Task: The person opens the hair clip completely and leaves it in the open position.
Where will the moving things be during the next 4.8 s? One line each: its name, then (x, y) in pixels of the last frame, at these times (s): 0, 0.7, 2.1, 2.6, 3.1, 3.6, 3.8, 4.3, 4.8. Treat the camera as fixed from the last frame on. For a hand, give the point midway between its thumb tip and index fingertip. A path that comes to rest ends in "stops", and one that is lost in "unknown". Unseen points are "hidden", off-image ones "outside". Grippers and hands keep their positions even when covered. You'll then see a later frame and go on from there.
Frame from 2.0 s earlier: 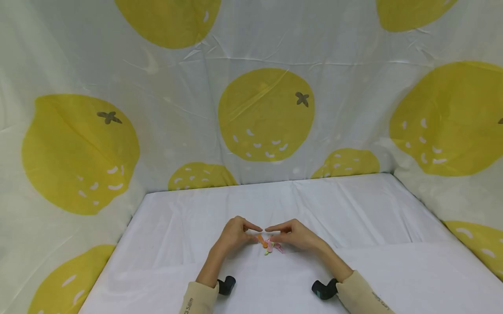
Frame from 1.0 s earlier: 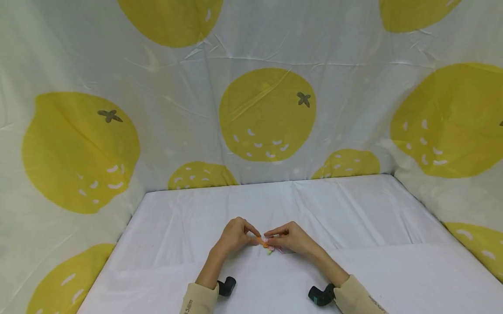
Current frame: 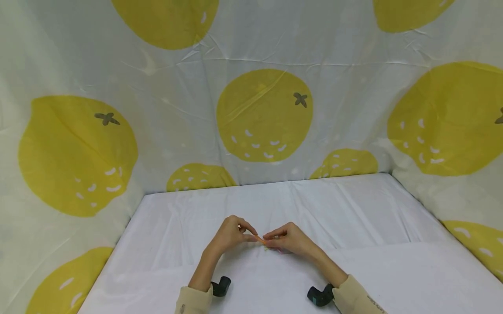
orange snap hair clip: (261, 240) (263, 232) (264, 225) (265, 222) (266, 220) stops
left hand: (252, 239) (253, 234) (253, 225) (256, 225) (257, 223) stops
right hand: (260, 243) (260, 235) (263, 228) (265, 222) stops

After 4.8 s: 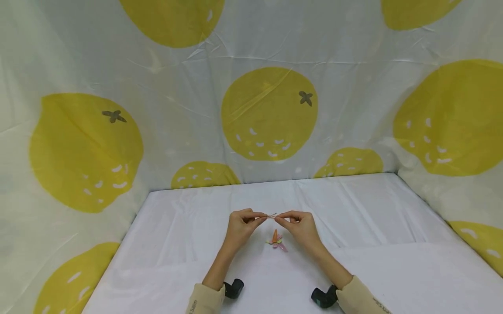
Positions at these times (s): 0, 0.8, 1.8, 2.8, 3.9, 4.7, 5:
orange snap hair clip: (271, 216) (274, 202) stops
left hand: (262, 219) (265, 204) (267, 203) (264, 215) (268, 235) (269, 239) (265, 238)
right hand: (271, 219) (276, 204) (278, 202) (284, 213) (276, 231) (273, 235) (273, 237)

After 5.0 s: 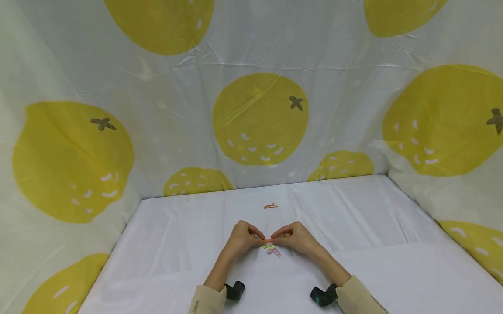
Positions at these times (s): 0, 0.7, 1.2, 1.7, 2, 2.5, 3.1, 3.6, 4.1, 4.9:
orange snap hair clip: (269, 241) (269, 240) (269, 238) (270, 226) (270, 222) stops
left hand: (259, 243) (258, 241) (258, 240) (260, 228) (260, 222) stops
right hand: (267, 241) (269, 240) (269, 237) (269, 227) stops

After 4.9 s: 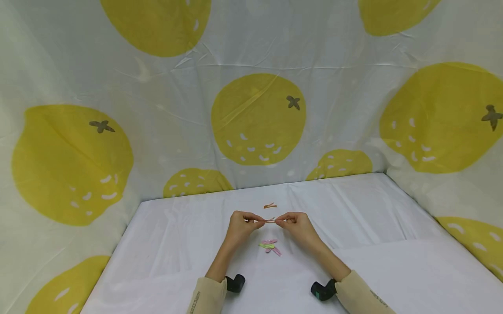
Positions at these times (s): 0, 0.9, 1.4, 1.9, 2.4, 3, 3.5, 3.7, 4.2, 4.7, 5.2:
orange snap hair clip: (270, 221) (270, 210) stops
pink snap hair clip: (270, 242) (270, 242) (270, 242) (270, 242) (270, 242) (269, 241) (269, 241) (269, 239) (270, 231) (271, 230) (271, 226)
left hand: (259, 223) (259, 210) (259, 211) (255, 213) (254, 229) (257, 243) (258, 243) (258, 240) (260, 234) (263, 235) (262, 229)
right hand: (271, 223) (270, 211) (270, 210) (273, 208) (277, 224) (269, 242) (269, 241) (270, 238) (269, 232) (269, 232) (269, 228)

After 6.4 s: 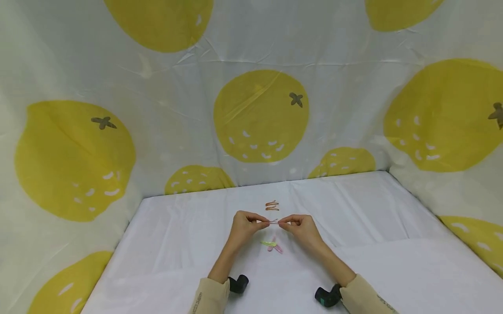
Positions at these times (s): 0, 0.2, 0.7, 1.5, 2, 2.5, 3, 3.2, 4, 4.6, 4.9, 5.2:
yellow-green snap hair clip: (269, 243) (269, 243) (269, 243) (269, 243) (269, 243) (269, 243) (270, 244) (270, 244) (270, 243) (270, 239) (272, 232) (273, 230)
left hand: (264, 223) (263, 218) (263, 213) (263, 213) (261, 213) (263, 227) (258, 246) (258, 246) (256, 243) (260, 235) stops
right hand: (274, 224) (274, 220) (274, 214) (274, 213) (272, 212) (274, 222) (272, 244) (270, 248) (270, 248) (270, 244) (270, 237) (272, 229)

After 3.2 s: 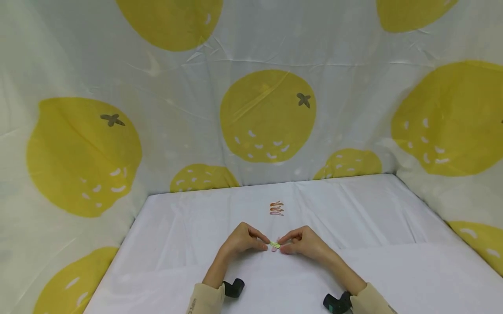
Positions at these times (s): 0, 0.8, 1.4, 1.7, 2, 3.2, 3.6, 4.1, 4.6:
yellow-green snap hair clip: (274, 244) (274, 244) (274, 240) (276, 233) (277, 230) stops
left hand: (262, 246) (261, 243) (265, 235) (267, 230) stops
right hand: (274, 248) (274, 248) (274, 244) (275, 237) (276, 230) (270, 240) (275, 233) stops

